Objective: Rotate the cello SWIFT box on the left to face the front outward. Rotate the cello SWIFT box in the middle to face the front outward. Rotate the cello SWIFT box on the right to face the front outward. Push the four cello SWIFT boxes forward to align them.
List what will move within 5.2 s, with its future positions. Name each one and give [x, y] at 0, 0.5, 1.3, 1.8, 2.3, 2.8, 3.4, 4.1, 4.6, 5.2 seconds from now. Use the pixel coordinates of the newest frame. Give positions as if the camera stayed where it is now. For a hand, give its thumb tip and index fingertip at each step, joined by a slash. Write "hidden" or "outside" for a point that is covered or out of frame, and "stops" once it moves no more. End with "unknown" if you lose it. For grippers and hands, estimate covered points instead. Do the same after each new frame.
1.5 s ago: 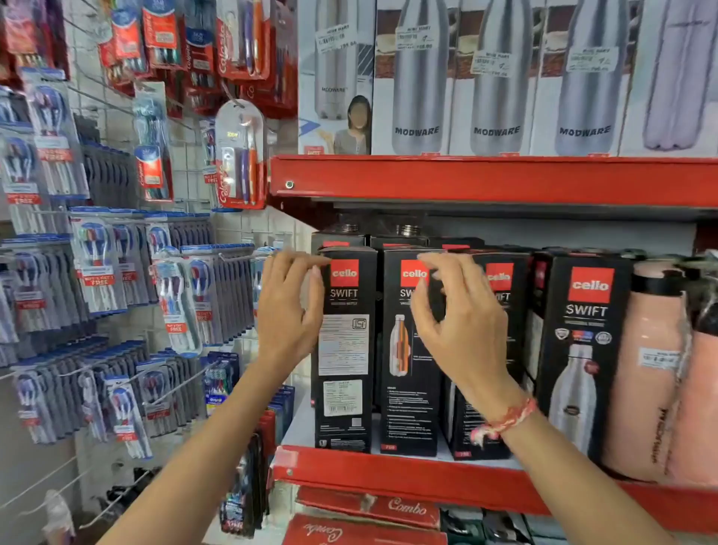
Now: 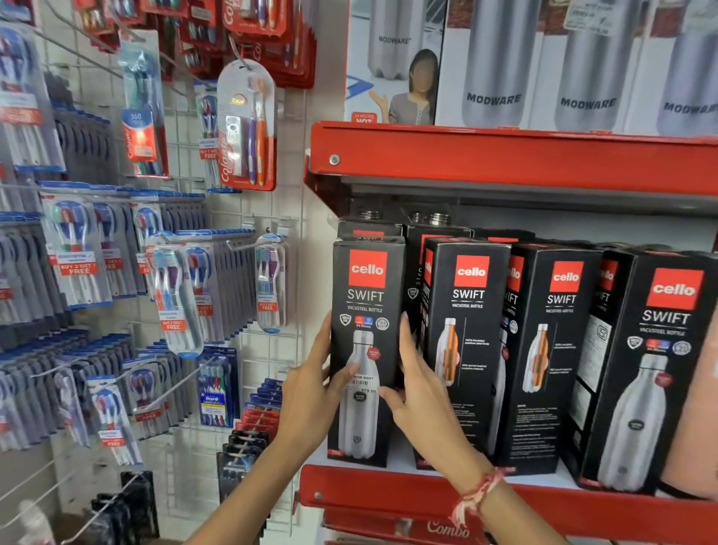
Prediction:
black cello SWIFT box: [541, 357] [541, 357] [541, 357] [541, 357] [552, 359] [584, 366] [538, 360] stops
left hand: [361, 363]/[333, 308] [390, 365]/[374, 327] [460, 369]/[427, 311] [444, 378]/[411, 325] [479, 370]/[464, 338] [584, 403]/[538, 324] [534, 384]/[492, 323] [332, 378]/[313, 336] [293, 423]/[329, 365] [434, 421]/[414, 385]
right hand: [377, 387]/[399, 312] [420, 376]/[495, 334] [466, 372]/[496, 298] [473, 372]/[487, 312] [518, 381]/[587, 326] [626, 417]/[661, 311] [555, 383]/[580, 309] [375, 395]/[402, 350] unknown

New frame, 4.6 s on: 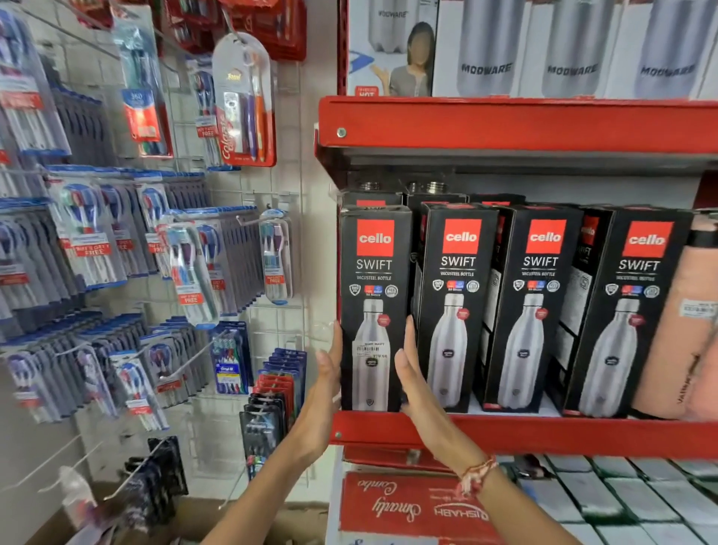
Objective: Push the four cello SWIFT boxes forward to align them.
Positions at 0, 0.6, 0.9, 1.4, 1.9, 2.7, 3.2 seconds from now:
black cello SWIFT box: [530, 309] [530, 309] [530, 309] [530, 309] [530, 310] [543, 313] [543, 313]
black cello SWIFT box: [623, 312] [623, 312] [623, 312] [623, 312] [623, 312] [623, 312] [608, 313]
left hand: [321, 364]/[342, 322] [438, 360]/[418, 336] [428, 363]/[413, 347] [430, 369]/[434, 364] [518, 352]/[485, 355] [559, 363]/[560, 378] [612, 366]/[613, 398]

